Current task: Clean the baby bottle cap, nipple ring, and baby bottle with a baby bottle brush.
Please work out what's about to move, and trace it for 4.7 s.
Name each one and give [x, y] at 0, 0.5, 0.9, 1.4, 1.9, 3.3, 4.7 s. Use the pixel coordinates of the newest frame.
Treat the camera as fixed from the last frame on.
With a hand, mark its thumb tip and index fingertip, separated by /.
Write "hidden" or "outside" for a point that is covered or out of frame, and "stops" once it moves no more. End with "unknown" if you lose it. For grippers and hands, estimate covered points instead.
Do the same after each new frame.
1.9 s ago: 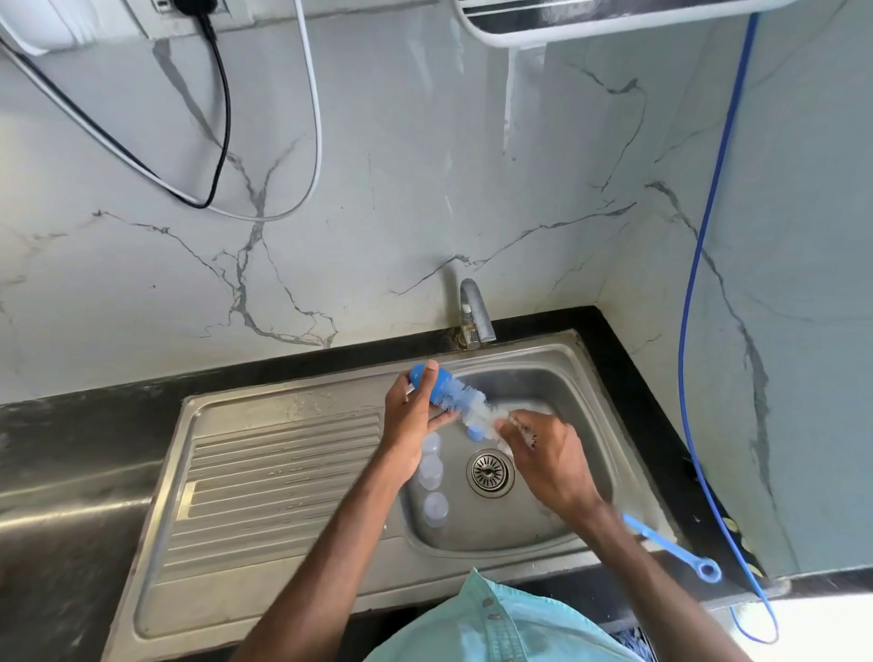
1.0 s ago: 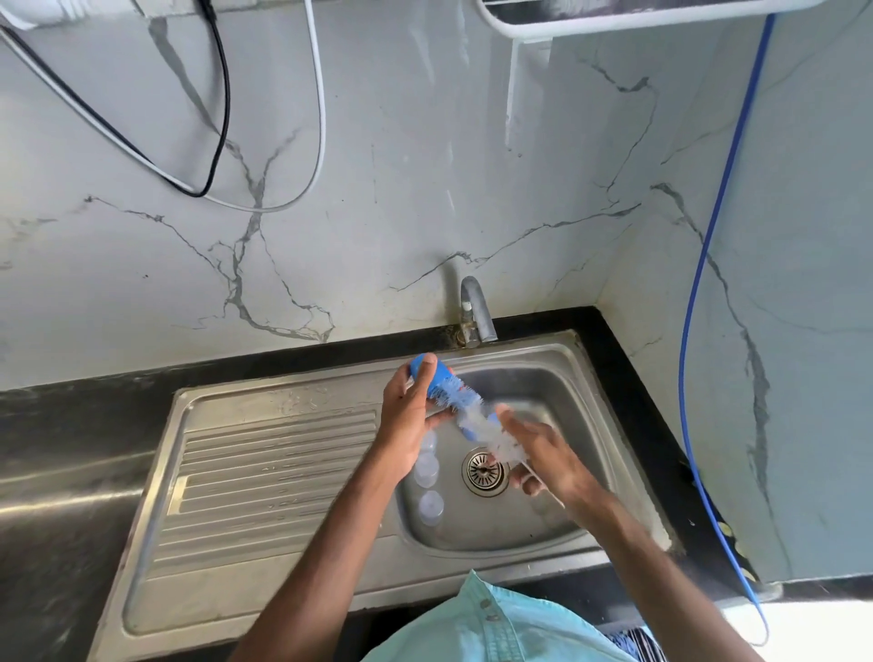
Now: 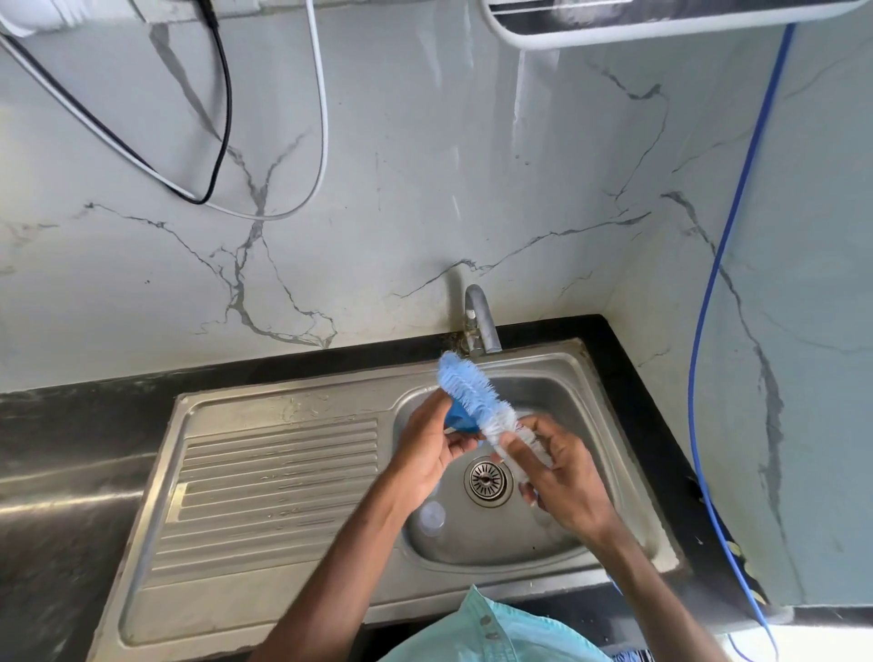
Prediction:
blue and white bottle brush: [514, 434] [515, 430] [525, 420] [524, 423] [517, 438] [546, 414] [541, 421]
dark blue bottle cap: [461, 415] [467, 409] [476, 405] [480, 411] [493, 400] [496, 400] [486, 415]
left hand: [457, 388]/[471, 396] [471, 404]/[479, 392] [463, 405]/[478, 399] [465, 402]/[480, 402] [470, 407]/[483, 408] [476, 395]/[500, 412] [471, 406]/[497, 414]
right hand: [508, 432]/[507, 432] [511, 431]/[504, 420] [520, 421]/[515, 409] [514, 422]/[512, 410] [512, 437]/[511, 421] [544, 419]/[542, 422] [535, 424]/[533, 421]

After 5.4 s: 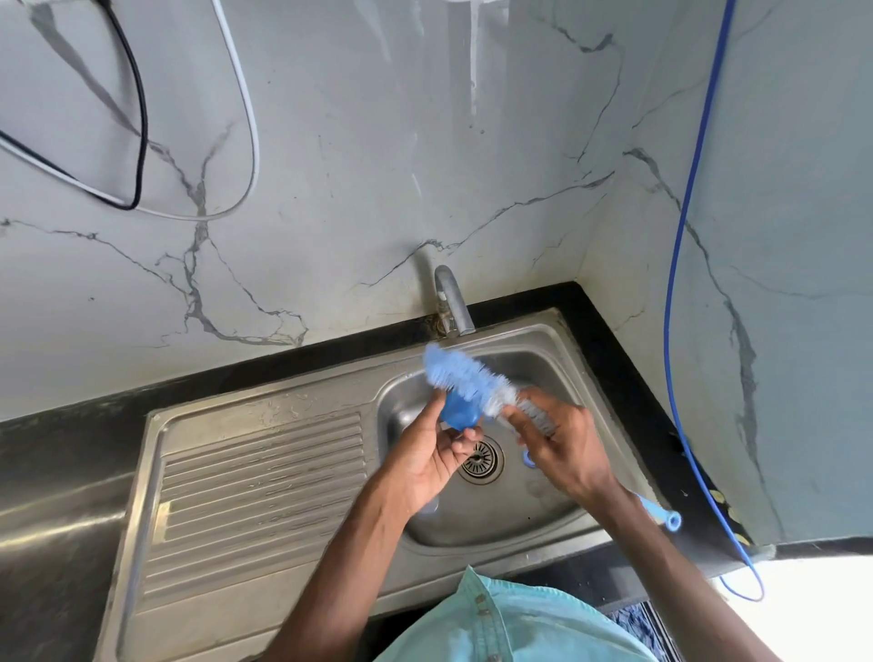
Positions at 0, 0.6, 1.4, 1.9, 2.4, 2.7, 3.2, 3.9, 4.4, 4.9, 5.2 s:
blue and white bottle brush: [520, 407] [518, 420] [544, 413] [554, 404] [610, 361] [586, 355] [552, 412] [540, 423] [542, 425] [547, 431] [549, 441]
dark blue bottle cap: [460, 410] [467, 423] [485, 421] [499, 415] [499, 404] [497, 410] [452, 416] hidden hidden hidden hidden
left hand: [452, 394]/[473, 403] [454, 397]/[478, 418] [473, 391]/[493, 413] [485, 384]/[505, 407] [504, 388]/[505, 392] [494, 397]/[491, 399] [462, 422]/[450, 407] [438, 436]/[439, 410] [448, 436]/[446, 405] [462, 426]/[461, 407] [466, 418]/[458, 410]
right hand: [506, 405]/[505, 402] [507, 418]/[508, 419] [529, 415]/[533, 431] [547, 402]/[552, 421] [616, 382]/[617, 356] [599, 372]/[590, 347] [560, 433]/[560, 404] [545, 442]/[547, 417] [549, 444]/[547, 420] [556, 443]/[552, 422] [550, 444]/[551, 426]

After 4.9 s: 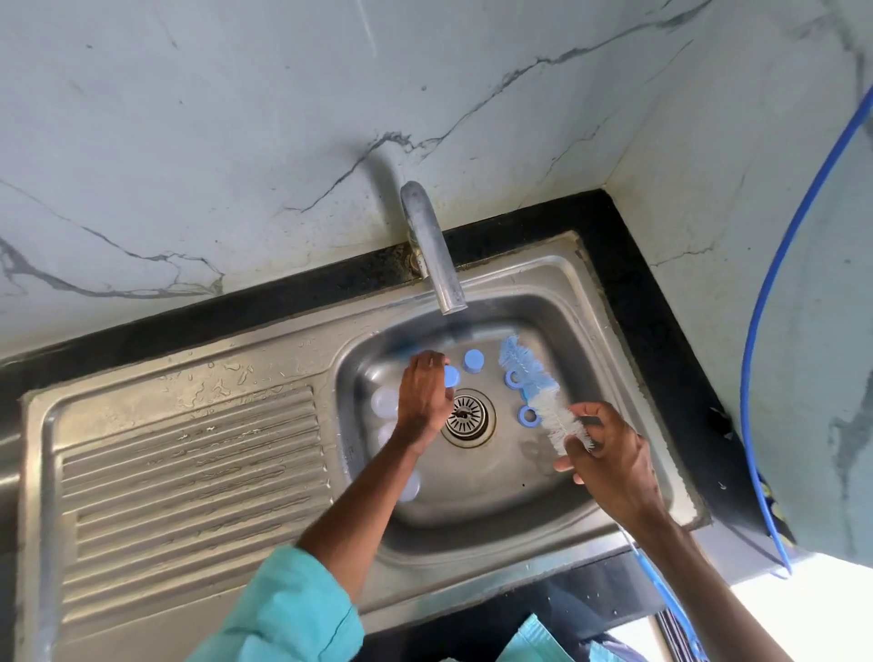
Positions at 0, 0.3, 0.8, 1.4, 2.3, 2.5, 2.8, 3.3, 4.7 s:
blue and white bottle brush: [561, 424] [570, 462] [638, 559] [657, 567] [623, 547] [592, 529] [571, 551] [527, 506] [536, 570]
light blue bottle cap: [449, 375] [441, 402] [443, 432] [512, 470] [487, 473] [488, 464] [454, 437] [418, 437] [361, 413]
left hand: [446, 391]/[445, 367] [451, 411]/[441, 396] [439, 431]/[449, 413] [485, 454]/[508, 421] [479, 477]/[444, 431] [473, 467]/[442, 421] [424, 447]/[427, 396] [391, 440]/[393, 404] [353, 424]/[343, 367]
right hand: [572, 440]/[569, 414] [572, 467]/[575, 441] [641, 559]/[638, 544] [664, 569]/[663, 559] [610, 581]/[620, 489] [621, 527]/[622, 543] [573, 537]/[555, 583] [550, 486]/[548, 521] [532, 606]/[556, 597]

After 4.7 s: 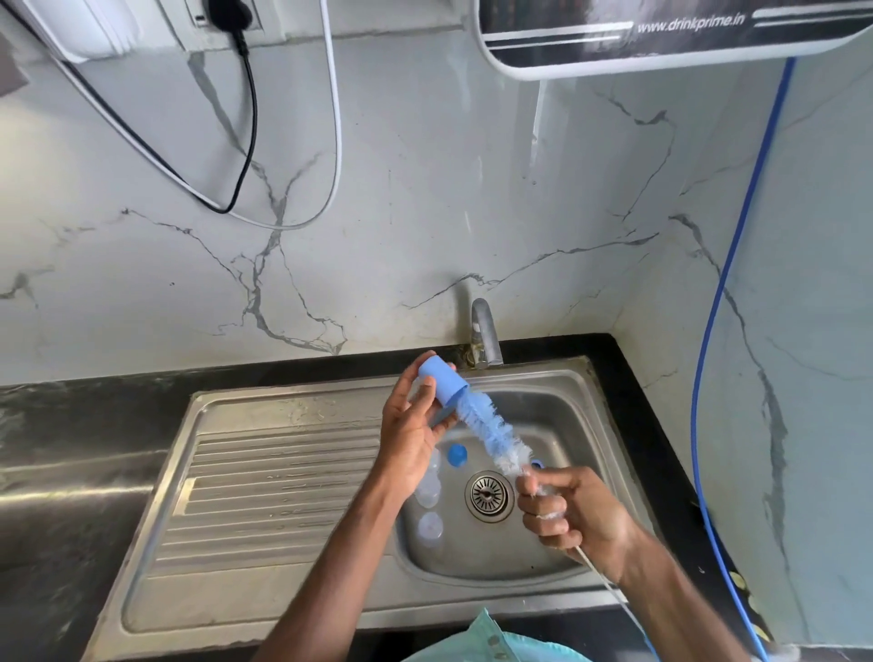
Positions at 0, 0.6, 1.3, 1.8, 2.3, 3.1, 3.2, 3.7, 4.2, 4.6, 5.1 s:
blue and white bottle brush: [521, 470] [538, 437] [538, 417] [539, 419] [526, 436] [529, 414] [529, 411] [538, 413] [514, 428] [530, 424] [537, 424]
light blue bottle cap: [442, 381] [474, 398] [493, 412] [488, 415] [474, 420] [483, 407] [483, 406] [488, 405] [477, 410] [483, 409] [486, 410]
left hand: [438, 382]/[436, 361] [479, 416]/[466, 379] [507, 430]/[486, 395] [483, 418]/[489, 405] [471, 415]/[489, 414] [479, 412]/[494, 403] [476, 411]/[490, 402] [483, 411]/[499, 402] [477, 412]/[495, 403] [479, 411]/[493, 405] [483, 414]/[497, 410]
right hand: [517, 487]/[531, 491] [528, 444]/[530, 460] [517, 416]/[520, 435] [515, 421]/[526, 445] [500, 438]/[497, 434] [531, 417]/[521, 380] [534, 412]/[525, 375] [539, 417]/[533, 380] [521, 435]/[512, 392] [533, 427]/[527, 387] [537, 426]/[532, 390]

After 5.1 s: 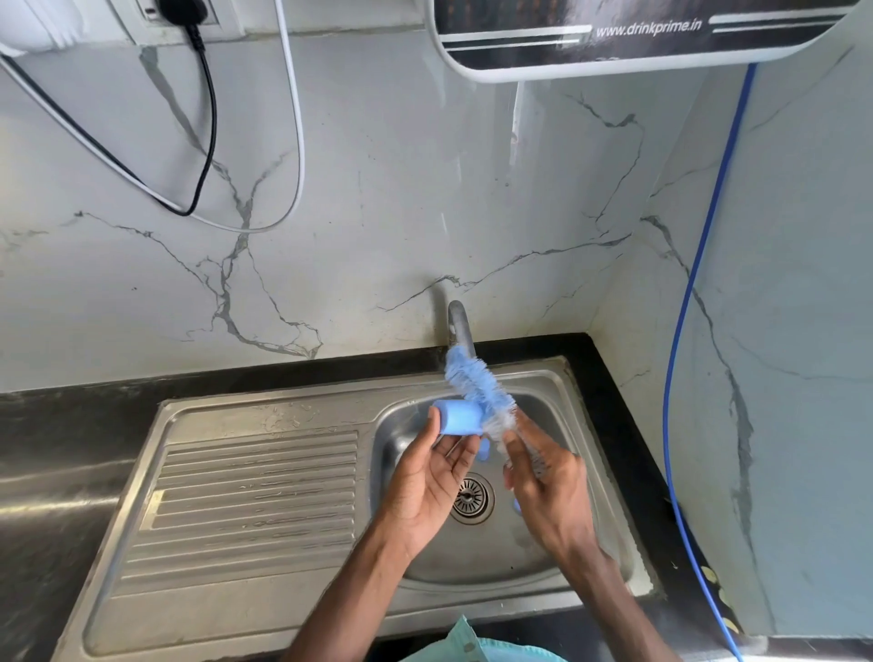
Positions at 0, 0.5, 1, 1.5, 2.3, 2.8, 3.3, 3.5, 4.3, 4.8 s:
blue and white bottle brush: [509, 431] [488, 441] [485, 444] [497, 438] [509, 427] [506, 430] [499, 436] [508, 433] [532, 446] [484, 450]
light blue bottle cap: [458, 418] [450, 416] [468, 416] [457, 416] [466, 412] [463, 416] [461, 421] [464, 424] [458, 438] [458, 472]
left hand: [454, 422]/[470, 417] [451, 415]/[468, 414] [448, 419]/[460, 418] [449, 419]/[468, 416] [456, 419]/[476, 417] [455, 406]/[473, 402] [453, 414]/[470, 412] [454, 419]/[468, 415] [467, 435]/[467, 425] [438, 439]/[451, 447]
right hand: [509, 432]/[502, 397] [494, 441]/[483, 404] [489, 447]/[482, 409] [500, 439]/[491, 404] [510, 431]/[508, 396] [508, 433]/[498, 404] [502, 437]/[492, 408] [508, 433]/[498, 404] [534, 444]/[524, 426] [483, 448]/[463, 437]

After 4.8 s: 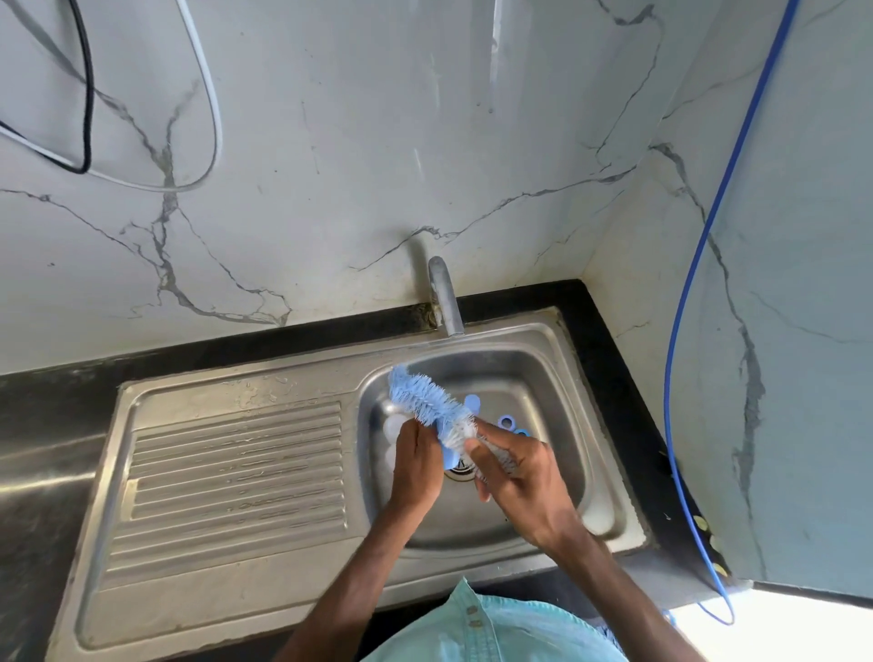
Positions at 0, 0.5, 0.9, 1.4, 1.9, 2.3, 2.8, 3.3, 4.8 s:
blue and white bottle brush: [475, 440] [498, 423] [521, 434] [510, 418] [526, 420] [535, 435] [543, 435] [526, 435] [498, 416]
light blue bottle cap: [447, 455] [453, 446] [454, 442] [459, 413] hidden hidden hidden [448, 412] [448, 412]
light blue bottle cap: [472, 404] [472, 404] [472, 404] [472, 404] [472, 404] [472, 404] [476, 405] [459, 422] [420, 375]
left hand: [424, 419]/[439, 429] [429, 399]/[444, 459] [471, 439]/[464, 443] [462, 427]/[457, 406] [451, 427]/[450, 404] [449, 420]/[447, 406] [479, 411]/[474, 393] [448, 401]/[458, 406] [409, 352]/[412, 353]
right hand: [474, 438]/[451, 427] [500, 423]/[481, 418] [523, 431]/[512, 423] [511, 419]/[500, 413] [527, 417]/[516, 412] [536, 437]/[524, 432] [545, 435]/[532, 428] [530, 441]/[522, 428] [499, 426]/[508, 430]

